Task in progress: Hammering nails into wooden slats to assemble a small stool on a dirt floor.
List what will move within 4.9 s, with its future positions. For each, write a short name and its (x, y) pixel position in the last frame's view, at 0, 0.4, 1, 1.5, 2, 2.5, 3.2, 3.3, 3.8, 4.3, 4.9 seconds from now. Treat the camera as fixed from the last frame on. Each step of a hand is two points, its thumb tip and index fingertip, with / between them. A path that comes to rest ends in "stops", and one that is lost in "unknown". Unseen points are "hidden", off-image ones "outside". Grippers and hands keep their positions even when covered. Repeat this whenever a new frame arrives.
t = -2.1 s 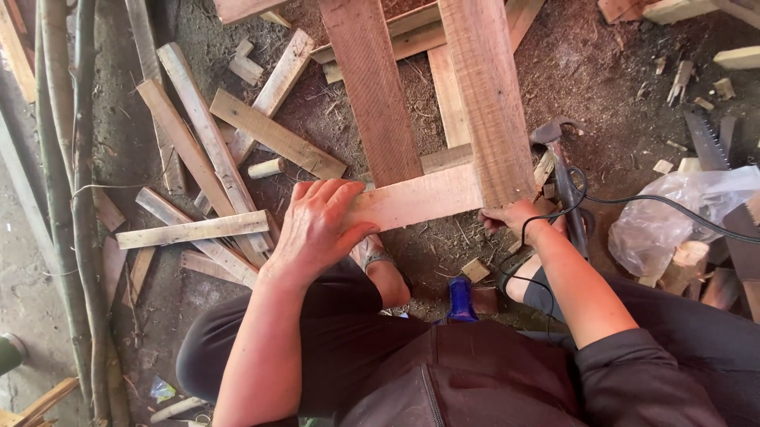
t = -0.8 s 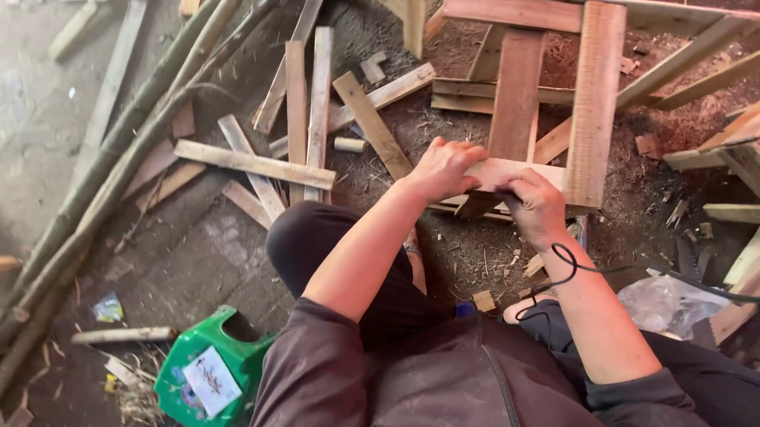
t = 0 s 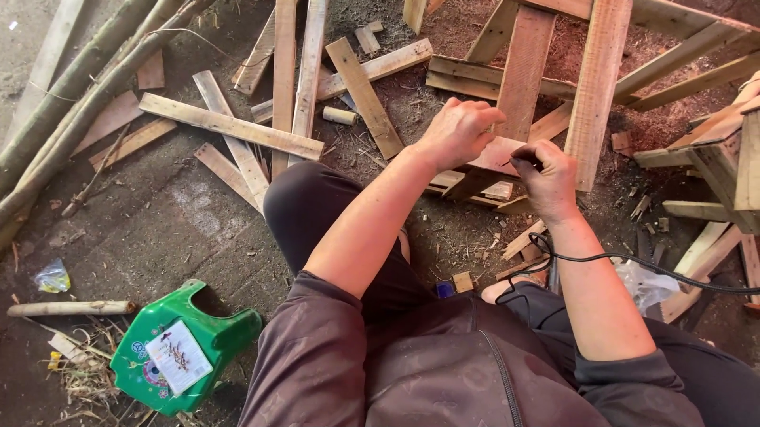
claw hammer: (555, 273) (555, 273) (555, 273) (555, 273) hidden hidden (563, 232) (564, 233) (644, 196) (555, 195) (542, 193)
left hand: (492, 139)/(499, 125) (463, 151)/(483, 140) (461, 141)/(476, 137) (480, 156)/(493, 135) (488, 152)/(500, 142) (491, 150)/(495, 147) (496, 166)/(493, 157) (498, 167)/(495, 158) (499, 173)/(494, 162) (489, 175)/(485, 163) (489, 174)/(487, 163)
right hand: (512, 160)/(511, 154) (518, 153)/(516, 149) (512, 151)/(512, 146) (502, 153)/(499, 149) (500, 151)/(501, 149) (496, 148)/(498, 147) (559, 242)/(570, 243) (550, 255)/(561, 253) (613, 234)/(632, 236) (557, 252)/(575, 230) (545, 243)/(562, 228)

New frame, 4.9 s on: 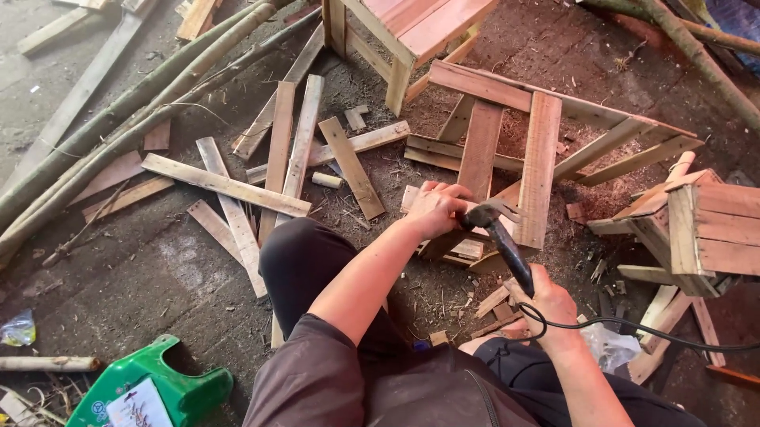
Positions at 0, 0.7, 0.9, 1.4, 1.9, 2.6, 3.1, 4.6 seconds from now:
claw hammer: (506, 244) (512, 245) (513, 247) (516, 248) (509, 249) (513, 247) (517, 253) (520, 253)
left hand: (463, 229)/(461, 219) (448, 242)/(457, 186) (441, 228)/(475, 192) (464, 226)/(466, 216) (463, 233)/(460, 220) (470, 236)/(473, 224) (469, 239)/(465, 235) (451, 253)/(462, 210)
right hand: (511, 288)/(525, 276) (512, 290)/(527, 279) (512, 290)/(525, 276) (521, 292)/(528, 277) (517, 296)/(525, 274) (518, 292)/(527, 275) (521, 295)/(532, 280) (522, 308)/(530, 281)

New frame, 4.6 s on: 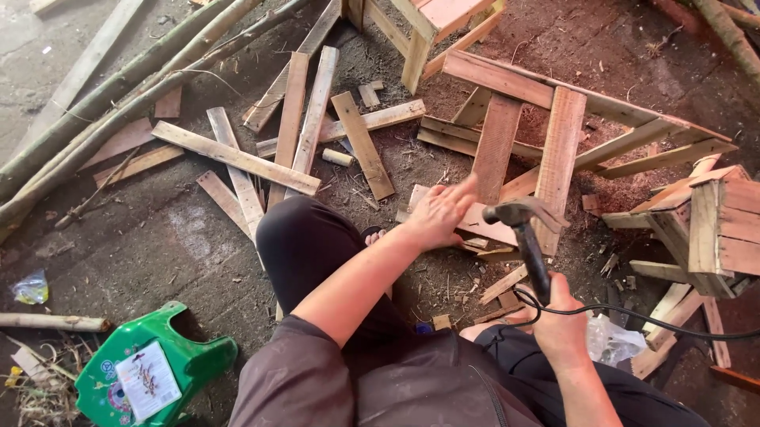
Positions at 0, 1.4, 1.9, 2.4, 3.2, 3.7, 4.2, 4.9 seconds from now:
claw hammer: (530, 247) (535, 253) (540, 255) (508, 252) (505, 251) (507, 248) (518, 244) (527, 264)
left hand: (457, 240)/(472, 197) (468, 233)/(457, 196) (462, 234)/(455, 193) (453, 218)/(453, 198) (453, 223)/(452, 198) (457, 226)/(450, 200) (460, 234)/(449, 200) (457, 234)/(450, 196)
right hand: (526, 304)/(537, 276) (516, 298)/(529, 288) (527, 301)/(545, 285) (511, 292)/(524, 294) (504, 291)/(519, 283) (505, 290)/(523, 273) (512, 286)/(528, 275) (506, 300)/(514, 292)

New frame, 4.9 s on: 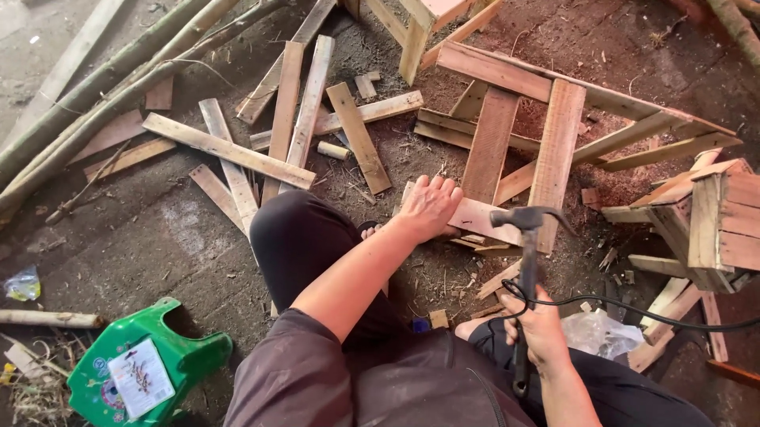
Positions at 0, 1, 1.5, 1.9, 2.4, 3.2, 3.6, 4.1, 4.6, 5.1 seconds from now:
claw hammer: (528, 263) (522, 245) (506, 254) (507, 249) (526, 242) (531, 240) (524, 262) (522, 259) (541, 254) (554, 270)
right hand: (508, 300)/(515, 291) (504, 286)/(527, 283) (529, 293)/(537, 284) (519, 296)/(531, 287) (528, 286)/(543, 278) (527, 277)/(545, 270) (504, 297)/(512, 290) (504, 297)/(516, 296) (531, 289)/(542, 279) (539, 283)/(551, 286)

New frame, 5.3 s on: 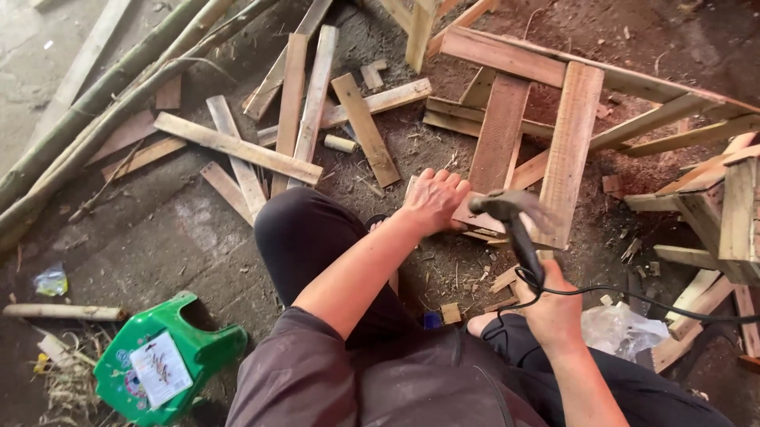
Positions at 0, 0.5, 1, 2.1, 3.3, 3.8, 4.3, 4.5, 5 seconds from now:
claw hammer: (520, 240) (550, 246) (570, 260) (524, 256) (545, 251) (523, 250) (506, 250) (523, 257) (551, 262)
left hand: (465, 226)/(457, 189) (460, 226)/(457, 192) (458, 225)/(456, 190) (455, 222)/(459, 188) (455, 227)/(454, 187) (456, 235)/(451, 193) (449, 236)/(450, 209) (453, 241)/(448, 199) (450, 235)/(444, 193)
right hand: (518, 283)/(533, 273) (526, 279)/(543, 276) (542, 277)/(555, 285) (501, 289)/(513, 288) (517, 284)/(528, 279) unknown

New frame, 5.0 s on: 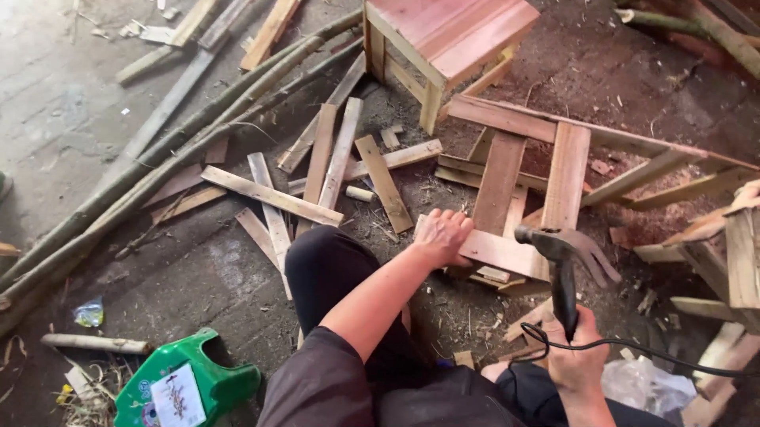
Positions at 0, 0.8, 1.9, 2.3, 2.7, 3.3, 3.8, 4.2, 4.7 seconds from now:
claw hammer: (563, 282) (540, 280) (670, 285) (613, 335) (602, 333) (546, 333) stops
unfinished wooden chair frame: (549, 196) (549, 196) (549, 196) (549, 196) (550, 204) (535, 194) (535, 190) (534, 195) (522, 189)
left hand: (468, 263)/(463, 224) (465, 262)/(460, 223) (489, 235)/(466, 209) (507, 186)/(488, 182) (476, 181)/(477, 198) (448, 182)/(453, 191) (460, 179)/(464, 188) (460, 187)/(461, 194) (447, 203)/(450, 209)
right hand: (545, 320)/(557, 312) (523, 322)/(537, 307) (605, 310)/(608, 319) (575, 331)/(574, 340) (564, 337)/(564, 341) (531, 258)/(529, 241) (606, 272)/(613, 242) (606, 272)/(628, 236) (587, 264)/(605, 241)

